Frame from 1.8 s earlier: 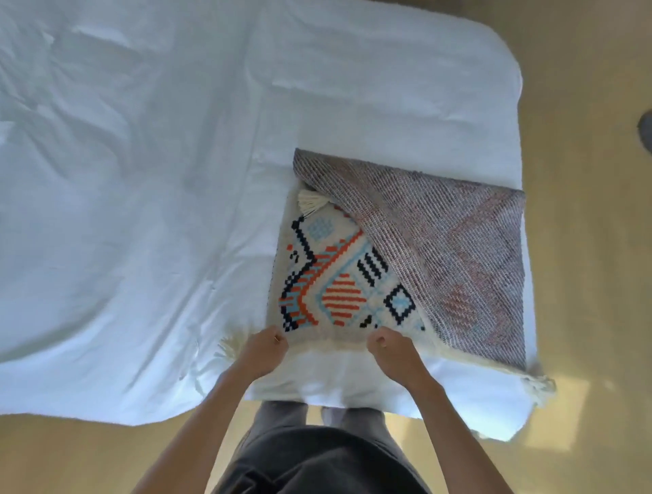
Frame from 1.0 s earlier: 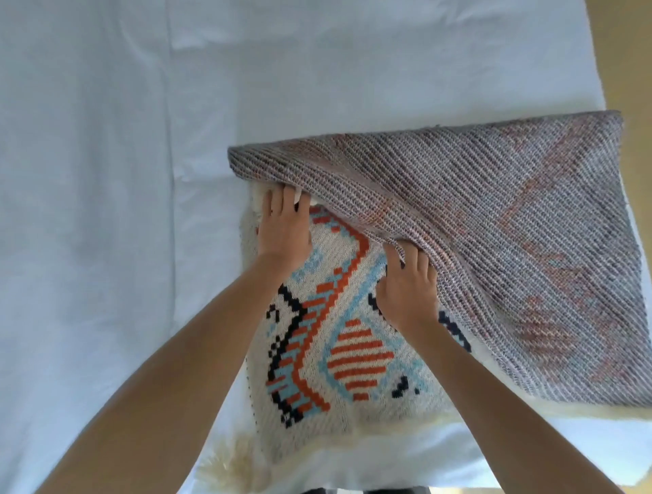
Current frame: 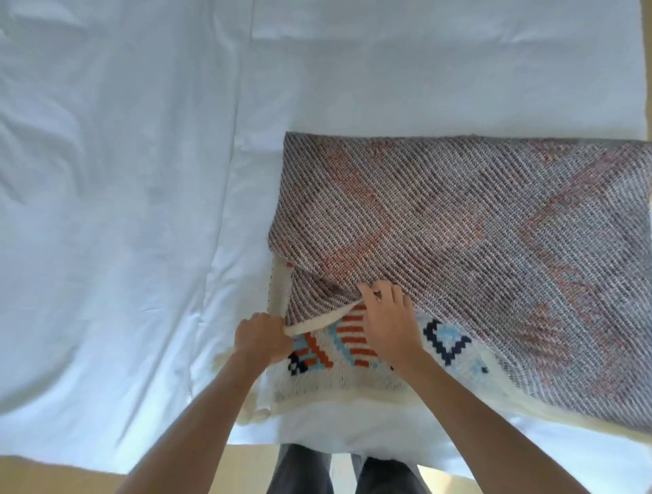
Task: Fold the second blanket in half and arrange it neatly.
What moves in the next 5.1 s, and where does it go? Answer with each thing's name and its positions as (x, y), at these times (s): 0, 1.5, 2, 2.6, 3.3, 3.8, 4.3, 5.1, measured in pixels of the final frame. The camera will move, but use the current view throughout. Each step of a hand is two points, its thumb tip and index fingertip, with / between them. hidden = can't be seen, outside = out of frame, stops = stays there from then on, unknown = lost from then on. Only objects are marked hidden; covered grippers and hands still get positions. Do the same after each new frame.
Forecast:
patterned woven blanket with tassels: (458, 270) (440, 274) (438, 275) (451, 272) (462, 276) (470, 277) (496, 292) (410, 284)
left hand: (283, 336)/(279, 335) (252, 383)/(256, 361) (336, 408)/(337, 385) (410, 396)/(417, 371) (496, 396)/(501, 377) (560, 390)/(563, 366) (649, 319)/(622, 328) (397, 236)/(399, 236)
right hand: (371, 313)/(364, 287) (346, 399)/(332, 374) (499, 436)/(497, 412) (557, 433)/(550, 421) outside/(642, 428) (651, 423)/outside (636, 388)/(643, 378) (382, 382)/(384, 359)

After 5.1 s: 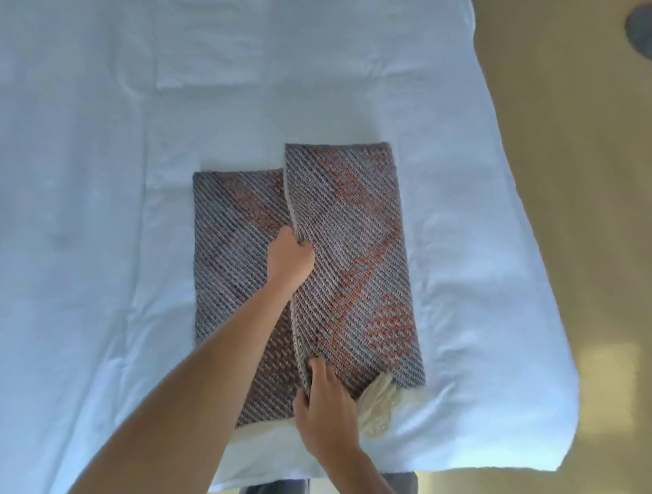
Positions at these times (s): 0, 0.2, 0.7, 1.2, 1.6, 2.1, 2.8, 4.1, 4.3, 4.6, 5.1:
patterned woven blanket with tassels: (316, 285) (286, 289) (264, 288) (266, 284) (270, 283) (270, 289) (273, 281) (278, 265) (282, 272) (277, 278) (265, 309)
left hand: (301, 244)/(300, 244) (249, 257)/(247, 260) (194, 271)/(193, 271) (202, 312)/(200, 305) (214, 423)/(211, 414) (203, 391)/(200, 386) (210, 172)/(203, 174) (243, 198)/(237, 171) (237, 198)/(239, 166) (224, 194)/(225, 177) (204, 259)/(205, 234)
right hand: (301, 382)/(301, 360) (247, 395)/(250, 369) (187, 407)/(194, 379) (185, 416)/(193, 383) (231, 405)/(229, 383) (249, 377)/(246, 361) (281, 192)/(285, 175) (309, 184)/(318, 161) (318, 183)/(314, 162) (320, 178)/(324, 164) (338, 255)/(332, 225)

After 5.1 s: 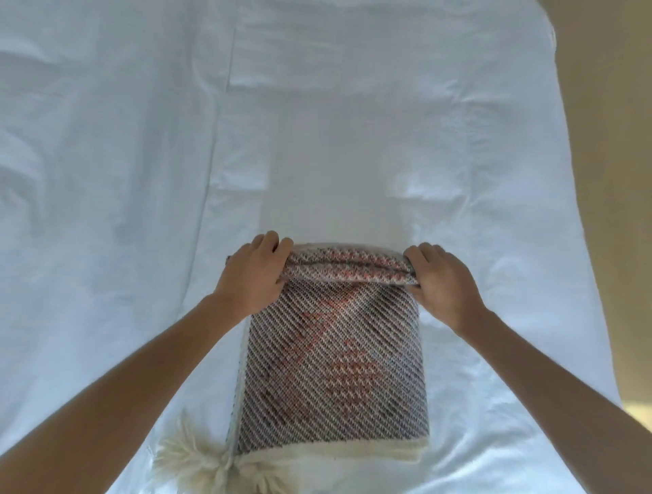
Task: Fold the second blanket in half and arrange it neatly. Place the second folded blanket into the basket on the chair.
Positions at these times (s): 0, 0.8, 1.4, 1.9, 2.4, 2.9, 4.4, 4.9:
patterned woven blanket with tassels: (334, 341) (332, 385) (331, 376) (332, 376) (331, 378) (332, 381) (265, 460) outside
left hand: (275, 278)/(281, 253) (257, 472)/(274, 433) (330, 344)/(315, 310) (291, 354)/(270, 321) (326, 402)/(310, 365) (273, 402)/(248, 371) (166, 477)/(177, 440) outside
right hand: (413, 294)/(414, 264) (410, 459)/(399, 437) (338, 347)/(351, 315) (382, 354)/(399, 319) (333, 401)/(345, 364) (379, 402)/(391, 368) (346, 451)/(361, 420) outside/(258, 482)

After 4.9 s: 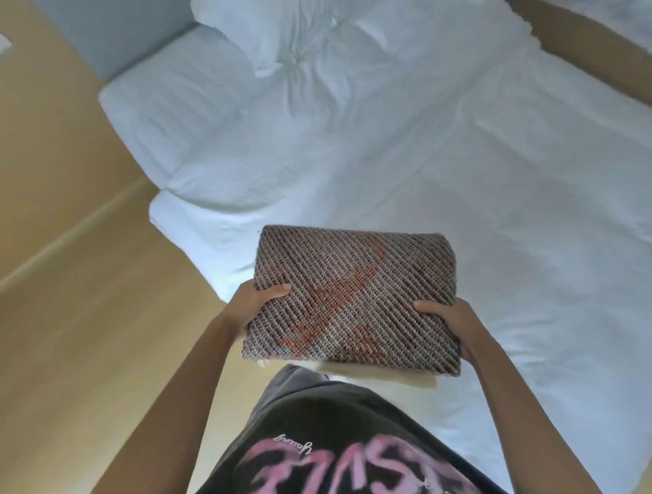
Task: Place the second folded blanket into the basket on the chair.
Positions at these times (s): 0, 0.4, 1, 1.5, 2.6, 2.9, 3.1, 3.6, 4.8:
patterned woven blanket with tassels: (354, 299) (269, 372) outside outside outside outside outside outside outside
left hand: (293, 289)/(288, 283) (200, 407)/(206, 400) outside outside outside outside outside outside outside
right hand: (411, 307)/(415, 297) (318, 340)/(323, 323) outside outside outside outside outside outside outside

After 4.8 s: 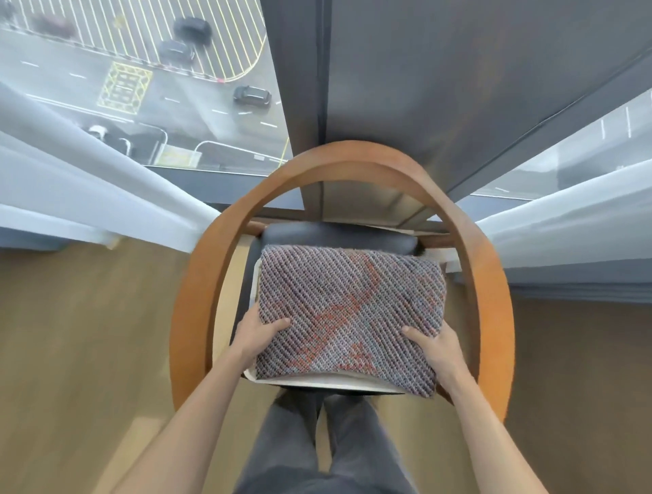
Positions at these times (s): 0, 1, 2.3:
left hand: (291, 319)/(281, 301) (305, 308)/(302, 277) (300, 318)/(285, 289)
right hand: (401, 329)/(410, 313) (372, 307)/(379, 282) (371, 317)/(387, 292)

